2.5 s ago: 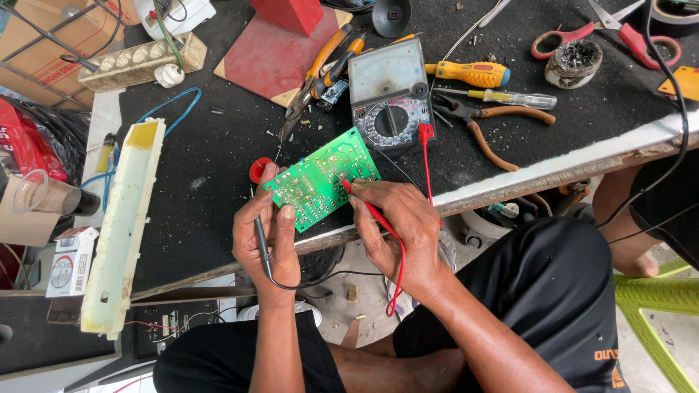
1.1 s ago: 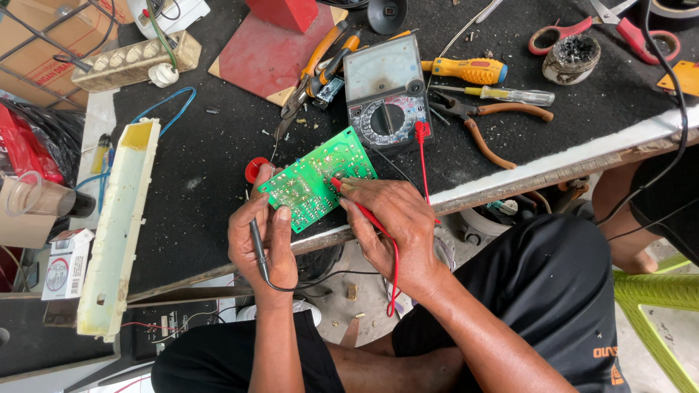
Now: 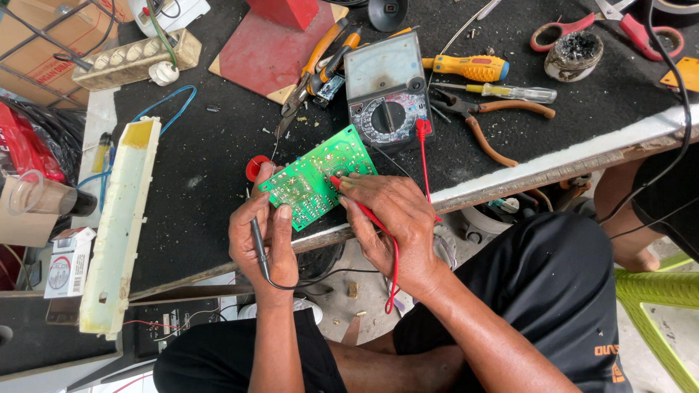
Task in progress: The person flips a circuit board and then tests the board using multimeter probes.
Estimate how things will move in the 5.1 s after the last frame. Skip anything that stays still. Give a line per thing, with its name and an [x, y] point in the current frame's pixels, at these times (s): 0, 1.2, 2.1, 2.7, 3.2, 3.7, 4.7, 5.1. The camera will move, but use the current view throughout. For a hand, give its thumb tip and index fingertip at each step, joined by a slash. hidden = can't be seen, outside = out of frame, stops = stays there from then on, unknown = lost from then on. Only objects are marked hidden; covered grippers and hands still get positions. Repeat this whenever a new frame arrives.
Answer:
red multimeter probe: [358, 203] [363, 202] [364, 201] [365, 200] [372, 206] stops
right hand: [344, 199]/[338, 193] [349, 198]/[344, 190] [350, 195]/[346, 190] [351, 195]/[348, 190] stops

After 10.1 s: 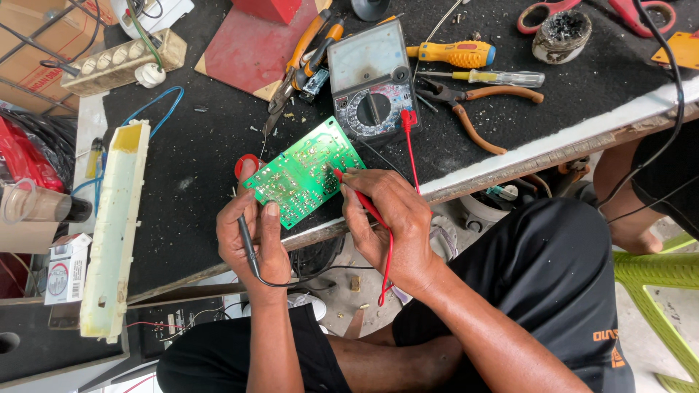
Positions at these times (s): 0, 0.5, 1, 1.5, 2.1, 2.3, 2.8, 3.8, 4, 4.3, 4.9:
red multimeter probe: [359, 196] [356, 200] [364, 200] [356, 195] [358, 198] [359, 213] [355, 211] [354, 212] [354, 211] stops
right hand: [345, 188]/[341, 186] [341, 191]/[337, 189] [346, 191]/[345, 190] [345, 189]/[342, 181] [339, 199]/[337, 193] stops

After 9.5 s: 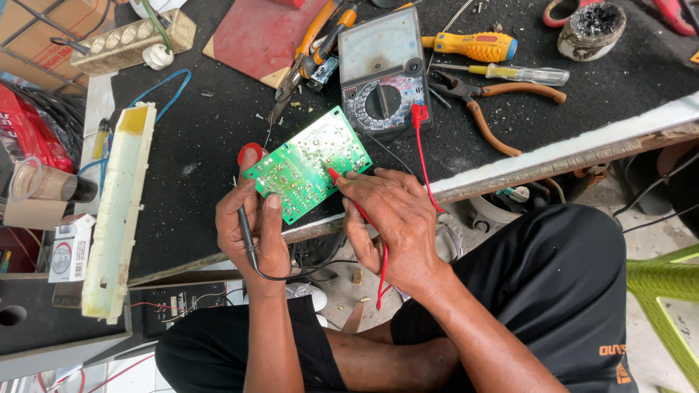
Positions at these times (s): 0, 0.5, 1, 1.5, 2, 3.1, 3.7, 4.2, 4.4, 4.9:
right hand: [345, 203]/[334, 191] [345, 199]/[334, 187] [350, 198]/[339, 187] [353, 196]/[341, 186] [353, 198]/[340, 187] [351, 196]/[339, 186] [353, 193]/[341, 179] stops

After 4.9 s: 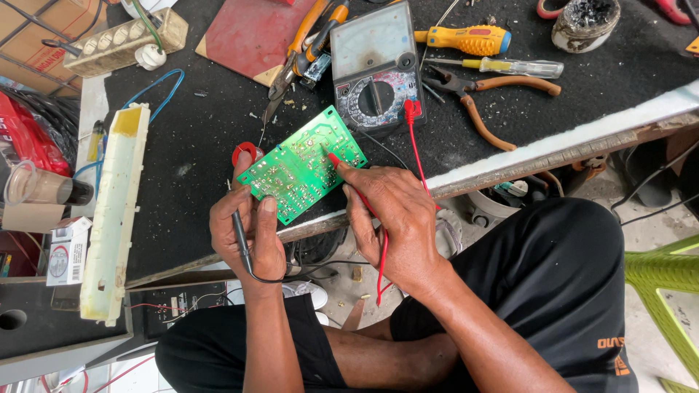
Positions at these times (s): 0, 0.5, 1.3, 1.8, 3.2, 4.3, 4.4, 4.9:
red multimeter probe: [352, 184] [351, 186] [351, 187] [346, 190] [342, 195] [350, 184] [350, 185] [345, 181]
right hand: [347, 190]/[334, 175] [347, 191]/[336, 177] [346, 192]/[333, 178] [343, 196]/[330, 183] [338, 202]/[326, 188] [343, 190]/[332, 174] [343, 189]/[332, 173] [340, 184]/[332, 170]

